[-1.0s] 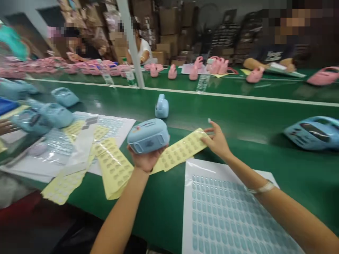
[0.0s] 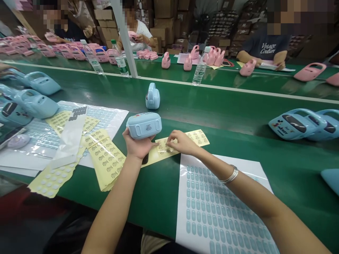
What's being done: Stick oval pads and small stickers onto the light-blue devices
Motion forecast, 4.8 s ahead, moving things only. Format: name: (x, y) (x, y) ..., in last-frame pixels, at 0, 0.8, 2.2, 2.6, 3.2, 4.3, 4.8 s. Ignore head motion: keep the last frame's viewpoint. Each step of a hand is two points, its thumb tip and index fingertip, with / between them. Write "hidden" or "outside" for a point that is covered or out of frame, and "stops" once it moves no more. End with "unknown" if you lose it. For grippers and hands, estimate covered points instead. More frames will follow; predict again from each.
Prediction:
light-blue Mickey device with handle: (144, 125) (147, 128) (175, 139) (159, 127) (170, 138) (178, 143) (179, 143)
light-blue oval pad: hidden hidden hidden hidden hidden (187, 182) (178, 186)
left hand: (129, 125)/(145, 119) (131, 130)/(148, 124) (152, 137)/(169, 131) (143, 130)/(165, 119) (152, 134)/(169, 127) (160, 140)/(177, 137) (159, 142)/(178, 139)
right hand: (167, 142)/(169, 144) (160, 141)/(161, 140) unknown

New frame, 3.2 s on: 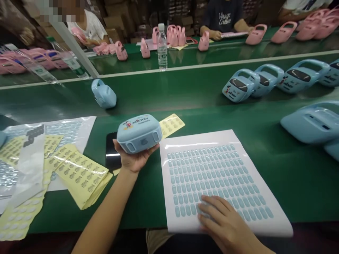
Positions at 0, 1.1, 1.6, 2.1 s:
light-blue Mickey device with handle: (139, 133) (150, 136) (149, 136) (145, 136)
light-blue oval pad: hidden (155, 173) (148, 180) hidden
left hand: (113, 135)/(137, 123) (128, 138)/(149, 130) (126, 141)/(149, 131) (122, 146)/(146, 137)
right hand: (205, 217)/(198, 219) (153, 181)/(151, 141) (144, 191)/(145, 150) (162, 197)/(151, 180)

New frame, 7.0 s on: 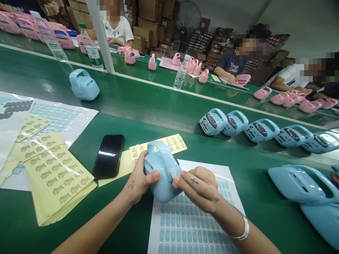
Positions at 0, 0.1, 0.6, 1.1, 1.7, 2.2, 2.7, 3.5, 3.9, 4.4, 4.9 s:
light-blue Mickey device with handle: (162, 171) (162, 172) (151, 164) (144, 146) (177, 110) (183, 114) stops
light-blue Mickey device with handle: (213, 122) (213, 122) (213, 122) (213, 122) (213, 122) (211, 147) (184, 163) (188, 195) (194, 194) (225, 183) (217, 196)
left hand: (160, 171)/(157, 151) (161, 171)/(156, 151) (129, 146)/(158, 149) (139, 145)/(154, 146) (150, 150)/(152, 148) (171, 177)/(164, 149) (168, 168)/(169, 151) (156, 191)/(172, 175) (161, 193)/(178, 176) (161, 191)/(180, 166) (194, 178)/(199, 175)
right hand: (178, 178)/(176, 180) (176, 177)/(174, 178) (177, 140)/(165, 122) (143, 117)/(140, 124) (178, 96)/(181, 94) (200, 133)/(198, 131) (211, 218)/(209, 212) (220, 215)/(226, 217) (219, 204)/(225, 206) (213, 207)/(214, 166) outside

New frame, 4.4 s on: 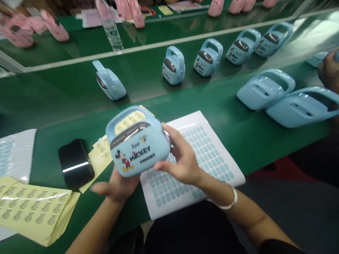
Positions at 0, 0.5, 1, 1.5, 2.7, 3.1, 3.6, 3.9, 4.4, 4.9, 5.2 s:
light-blue Mickey device with handle: (139, 143) (139, 161) (141, 163) (146, 170) (105, 172) outside (22, 158) (23, 159) (24, 159) outside outside
left hand: (101, 181)/(134, 141) (136, 149)/(156, 140) (123, 175)/(140, 141) (134, 177)/(147, 141) (89, 175)/(118, 139) outside/(25, 140) (9, 164)/(47, 144) (8, 164)/(46, 145) (7, 164)/(49, 143) outside/(16, 148) outside/(24, 149)
right hand: (157, 166)/(160, 124) (191, 200)/(188, 192) (194, 199)/(191, 197) (181, 191)/(180, 184) (138, 133)/(119, 131) (101, 144)/(104, 143) (100, 148)/(101, 150) (97, 143)/(100, 145) (92, 150)/(96, 149) (25, 162)/(46, 158) (23, 166)/(43, 161)

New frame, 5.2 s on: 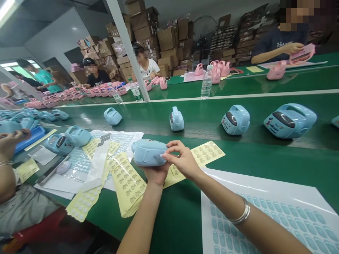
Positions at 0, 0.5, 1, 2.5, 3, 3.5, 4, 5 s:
light-blue Mickey device with handle: (149, 152) (150, 153) (139, 135) (141, 118) stops
light-blue Mickey device with handle: (235, 121) (235, 121) (235, 121) (233, 117) (233, 122) (272, 138) (264, 145) (154, 208)
small clear printed sticker: hidden hidden hidden (235, 192) (319, 162) (276, 145) (262, 150) hidden
left hand: (138, 154)/(151, 143) (137, 155)/(152, 143) (143, 141)/(123, 130) (220, 111)/(233, 106) (216, 105)/(214, 109) (226, 113)/(221, 114) (217, 122)/(215, 121) (136, 187)/(145, 180)
right hand: (161, 156)/(164, 157) (162, 155)/(165, 160) (175, 161)/(178, 162) (235, 195)/(234, 188) (326, 161)/(327, 165) (280, 144)/(283, 147) (281, 153)/(277, 161) (172, 166)/(175, 166)

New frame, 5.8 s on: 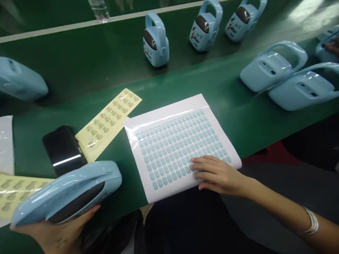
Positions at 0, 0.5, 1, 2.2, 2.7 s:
light-blue Mickey device with handle: (100, 173) (137, 139) (156, 167) (132, 154) (133, 152)
right hand: (198, 182)/(195, 175) (198, 175)/(198, 179) (183, 166)/(185, 172) (162, 141)/(152, 128) (201, 179)/(195, 167)

